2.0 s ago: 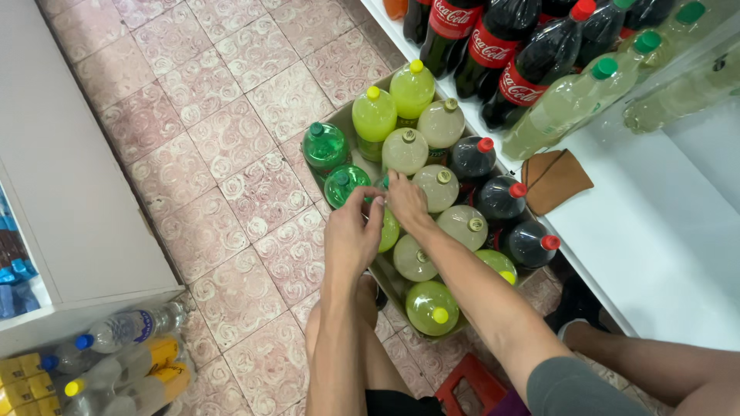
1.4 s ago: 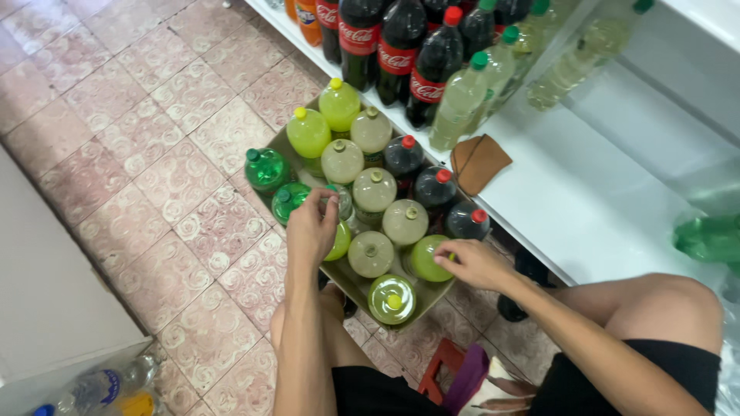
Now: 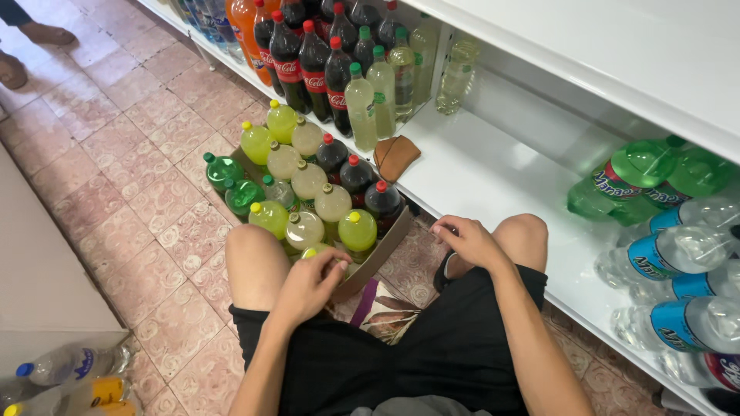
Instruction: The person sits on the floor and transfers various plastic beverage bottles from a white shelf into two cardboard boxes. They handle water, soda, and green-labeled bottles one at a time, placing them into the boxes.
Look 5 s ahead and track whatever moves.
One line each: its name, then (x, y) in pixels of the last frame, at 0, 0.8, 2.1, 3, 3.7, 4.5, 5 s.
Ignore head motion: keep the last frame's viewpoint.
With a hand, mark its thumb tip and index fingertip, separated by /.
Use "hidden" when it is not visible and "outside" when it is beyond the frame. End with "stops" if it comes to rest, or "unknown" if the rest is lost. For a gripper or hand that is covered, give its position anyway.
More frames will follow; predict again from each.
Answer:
left hand: (345, 273)/(352, 267) (447, 270)/(450, 273) (514, 250)/(496, 269) (475, 257)/(472, 267) (452, 257)/(449, 262) (456, 243)/(455, 256) (454, 223)/(456, 235)
right hand: (438, 236)/(434, 237) (459, 230)/(449, 238) (512, 235)/(499, 248) (510, 256)/(498, 263) (459, 230)/(450, 240) (477, 235)/(468, 247) (488, 240)/(479, 253)

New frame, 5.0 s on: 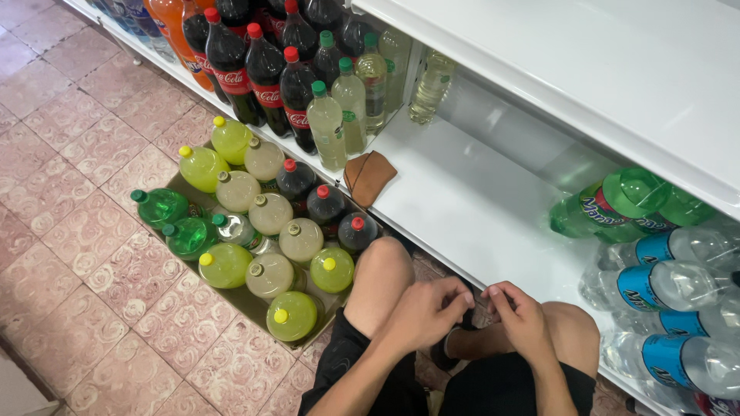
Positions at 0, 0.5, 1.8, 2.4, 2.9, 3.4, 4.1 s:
Coca-Cola bottle with red cap: (298, 35) (298, 35) (292, 31) (269, 16) (273, 21) stops
dark cola bottle with green cap: (327, 61) (327, 61) (327, 61) (334, 62) (339, 63) (320, 57) (307, 45)
Coca-Cola bottle with red cap: (354, 35) (354, 35) (354, 35) (354, 35) (354, 35) (354, 35) (346, 54)
left hand: (469, 303)/(471, 315) (459, 215)/(458, 222) unknown
right hand: (494, 295)/(484, 307) (474, 217)/(467, 224) (297, 25)/(301, 16) (275, 8)/outside (333, 64)/(347, 43) (320, 54)/(328, 39) (311, 40)/(311, 14)

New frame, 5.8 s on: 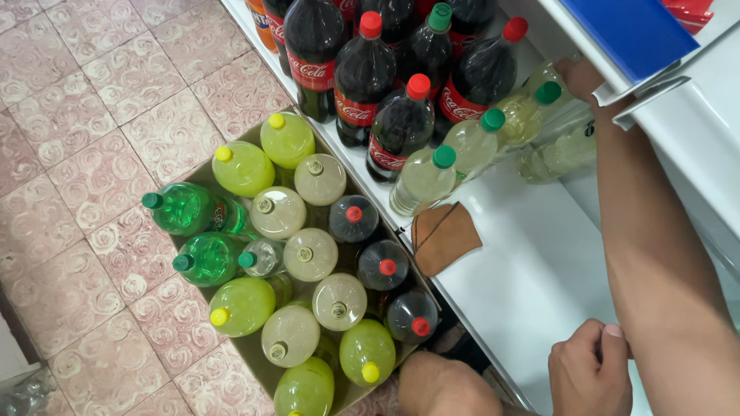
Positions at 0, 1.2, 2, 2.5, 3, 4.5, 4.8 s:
pale yellow bottle with green cap: (561, 154) (576, 147) (550, 123) (556, 87) (565, 75) hidden hidden
left hand: (612, 336)/(611, 370) (604, 322)/(622, 355) (613, 332)/(630, 363) (613, 330)/(619, 363) (602, 326)/(621, 360) outside outside
right hand: (556, 42)/(587, 33) (644, 92)/(649, 85) (583, 85)/(635, 66) (573, 40)/(580, 46) (571, 110)/(594, 82) outside outside

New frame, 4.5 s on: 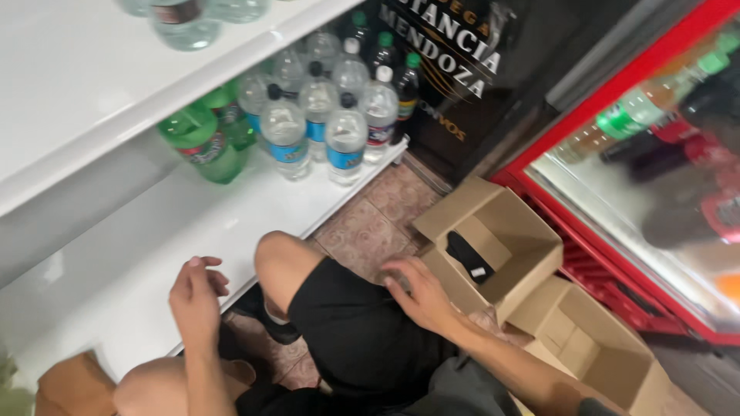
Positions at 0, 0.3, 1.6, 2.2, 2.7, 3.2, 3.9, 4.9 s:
open cardboard box with a black sock: (491, 248) (491, 248) (491, 248) (461, 254) stops
left hand: (192, 266)/(219, 271) (206, 276)/(227, 287) (279, 266)/(288, 277) (276, 297)/(290, 306) (406, 315)/(413, 327) (410, 308)/(417, 321) (326, 295)/(342, 303) (260, 268)/(275, 281)
right hand: (388, 286)/(383, 273) (439, 335)/(443, 301) (492, 303)/(495, 315) (488, 298)/(503, 294) (520, 348)/(512, 341) (515, 342)/(508, 343) (465, 246)/(458, 252) (327, 130)/(336, 119)

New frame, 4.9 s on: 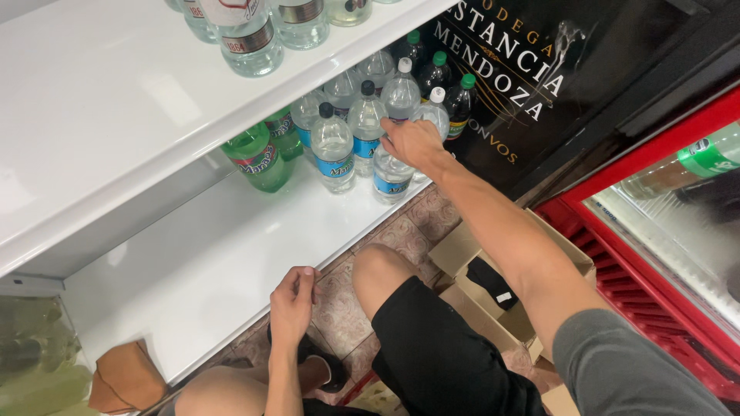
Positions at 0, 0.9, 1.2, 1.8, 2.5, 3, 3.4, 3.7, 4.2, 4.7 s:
clear bottle with blue label and black cap: (393, 169) (643, 322) (702, 385) (660, 373) (652, 354) (662, 349) stops
dark bottle with green cap and yellow-striped label: (458, 107) (458, 107) (458, 107) (458, 107) (458, 107) (458, 107) (458, 107) (458, 107) (459, 122) (471, 138)
left hand: (308, 274)/(320, 288) (318, 305)/(326, 312) (324, 311)/(329, 321) (317, 308)/(316, 323) (327, 312)/(330, 328) (343, 312)/(348, 322) (435, 274)/(430, 279) (433, 270)/(424, 283) (409, 257)/(407, 266) (408, 255)/(405, 267)
right hand: (384, 144)/(394, 133) (696, 280)/(714, 286) outside (674, 368)/(710, 391) (656, 353)/(688, 368) (635, 347)/(639, 353) (524, 287)/(522, 289) (503, 191)/(504, 190) (460, 95)/(464, 74) (481, 118)/(497, 115)

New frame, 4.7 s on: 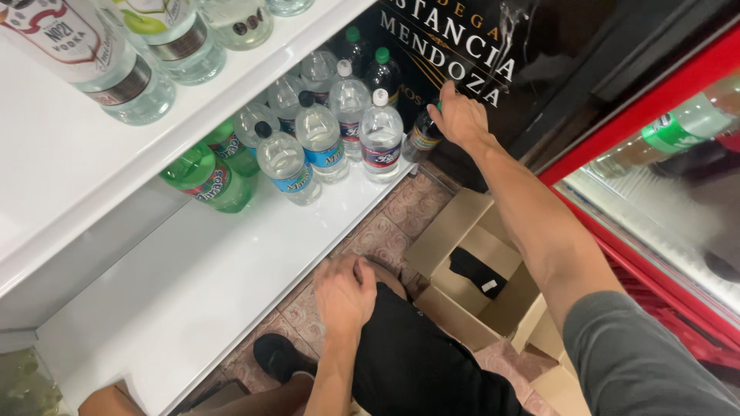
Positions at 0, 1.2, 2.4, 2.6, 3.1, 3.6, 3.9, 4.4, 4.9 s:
dark bottle with green cap and yellow-striped label: (425, 131) (615, 333) (599, 283) (601, 284) (600, 283) (608, 286) stops
open cardboard box with a black sock: (480, 273) (480, 273) (480, 273) (480, 273) (480, 273) (480, 273) (480, 273) (495, 273) (503, 273)
left hand: (362, 269)/(362, 280) (355, 295)/(358, 293) (354, 291)/(361, 289) (354, 291)/(361, 289) (356, 290)/(362, 288) (357, 290)/(365, 287) (356, 292)/(364, 289) (352, 294)/(359, 290) (359, 293)/(364, 290)
right hand: (430, 110)/(446, 105) (642, 319)/(666, 327) (616, 279)/(634, 291) (618, 280)/(635, 291) (614, 281)/(630, 288) (614, 281)/(640, 290) (525, 301)/(543, 326) (524, 318)/(527, 332) (530, 317)/(541, 342)

